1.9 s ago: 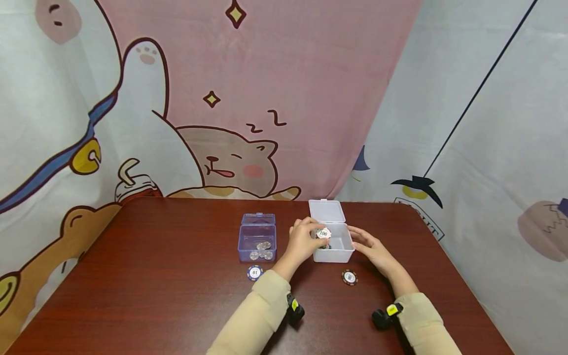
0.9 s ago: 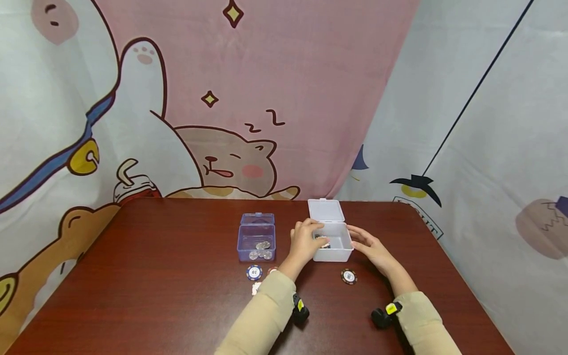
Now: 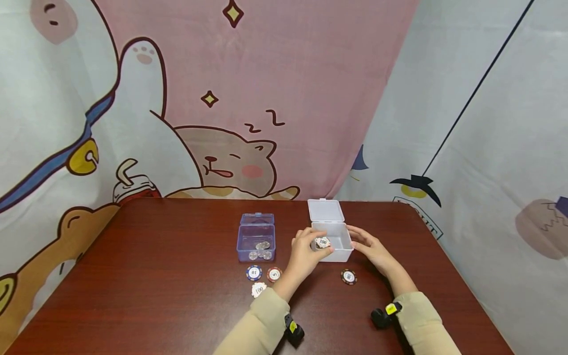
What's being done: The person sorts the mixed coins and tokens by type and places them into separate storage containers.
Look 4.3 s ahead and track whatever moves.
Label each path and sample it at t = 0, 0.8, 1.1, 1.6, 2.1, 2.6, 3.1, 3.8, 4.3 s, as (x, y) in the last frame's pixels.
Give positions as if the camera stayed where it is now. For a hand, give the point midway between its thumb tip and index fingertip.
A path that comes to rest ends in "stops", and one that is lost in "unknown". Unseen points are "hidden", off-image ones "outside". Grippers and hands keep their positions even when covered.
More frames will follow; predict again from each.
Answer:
left hand: (337, 241) (349, 270) (351, 276) stops

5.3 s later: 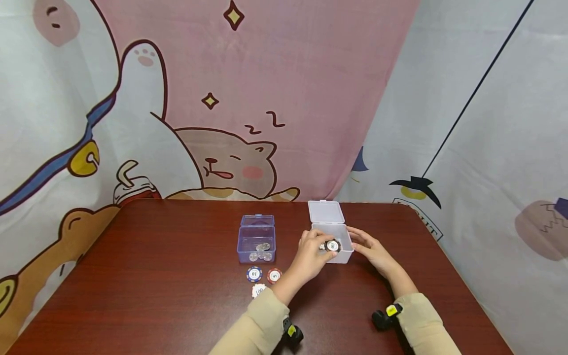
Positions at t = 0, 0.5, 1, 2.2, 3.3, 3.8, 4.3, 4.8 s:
black poker chip: (333, 246) (326, 239) (324, 236) (319, 245) stops
left hand: (342, 247) (336, 238) (333, 236) (327, 245) (302, 266) (283, 280) (272, 292) (269, 296)

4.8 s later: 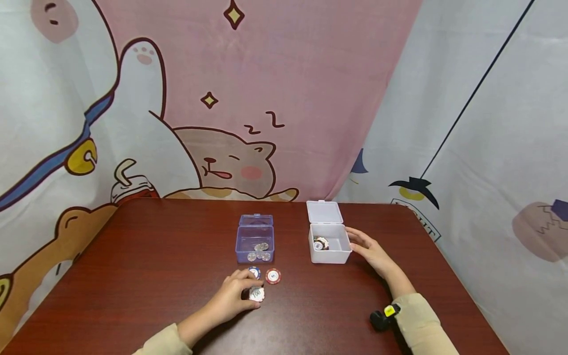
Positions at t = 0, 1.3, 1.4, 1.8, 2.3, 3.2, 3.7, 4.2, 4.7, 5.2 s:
white poker chip: (257, 294) (271, 288) (274, 287) (282, 280) (296, 270) (312, 252) (320, 240) (322, 236) (322, 236) (320, 243)
left hand: (268, 296) (282, 290) (284, 288) (293, 281) (306, 272) (324, 253) (331, 241) (333, 237) stops

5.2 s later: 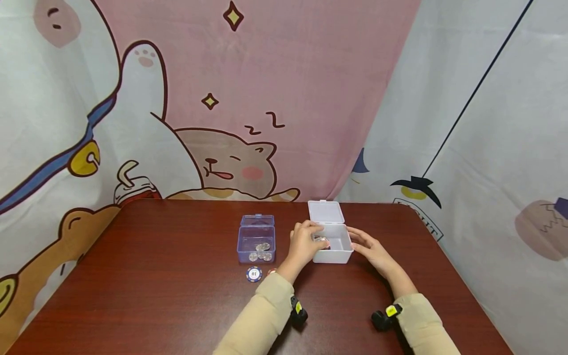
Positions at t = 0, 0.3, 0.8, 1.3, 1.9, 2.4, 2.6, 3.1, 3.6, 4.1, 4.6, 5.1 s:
red poker chip: (271, 272) (271, 272) (271, 272) (271, 272) (271, 272) (271, 272) (271, 272) (274, 277) (274, 280) (275, 282) (285, 285) (293, 282)
left hand: (333, 236) (333, 235) (332, 243) (321, 252) (308, 266) (291, 275) (287, 276) (283, 280) (283, 281) (285, 285) (294, 288) (303, 283)

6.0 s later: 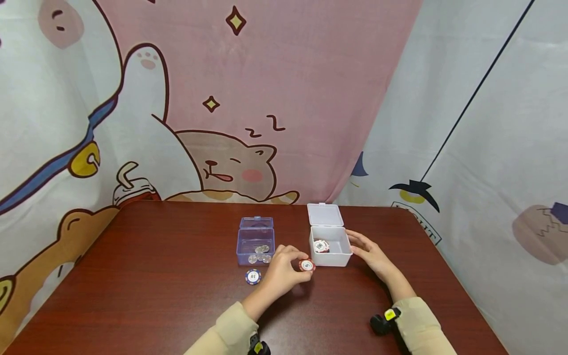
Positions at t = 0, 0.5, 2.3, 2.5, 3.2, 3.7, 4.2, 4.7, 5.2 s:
red poker chip: (306, 265) (312, 249) (321, 245) stops
left hand: (315, 267) (322, 251) (332, 239) (332, 238) (318, 248) (305, 258) (290, 269) (272, 275) (262, 276)

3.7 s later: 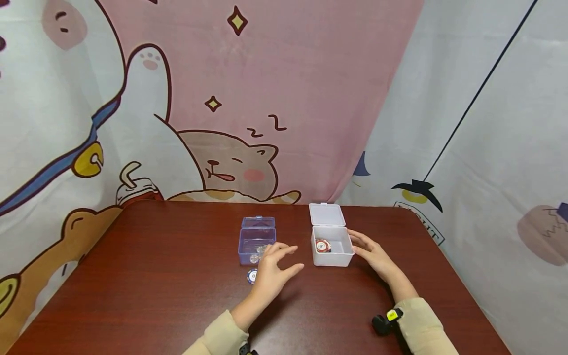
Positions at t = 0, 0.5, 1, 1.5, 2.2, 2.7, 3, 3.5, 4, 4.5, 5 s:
blue poker chip: (252, 276) (252, 276) (252, 276) (252, 276) (255, 276) (255, 277) (254, 278) (260, 281) (272, 279) (287, 273) (301, 262)
left hand: (307, 258) (292, 269) (273, 274) (264, 276) (262, 277) (263, 278) (263, 279) (269, 283) (281, 282) (296, 275) (310, 264)

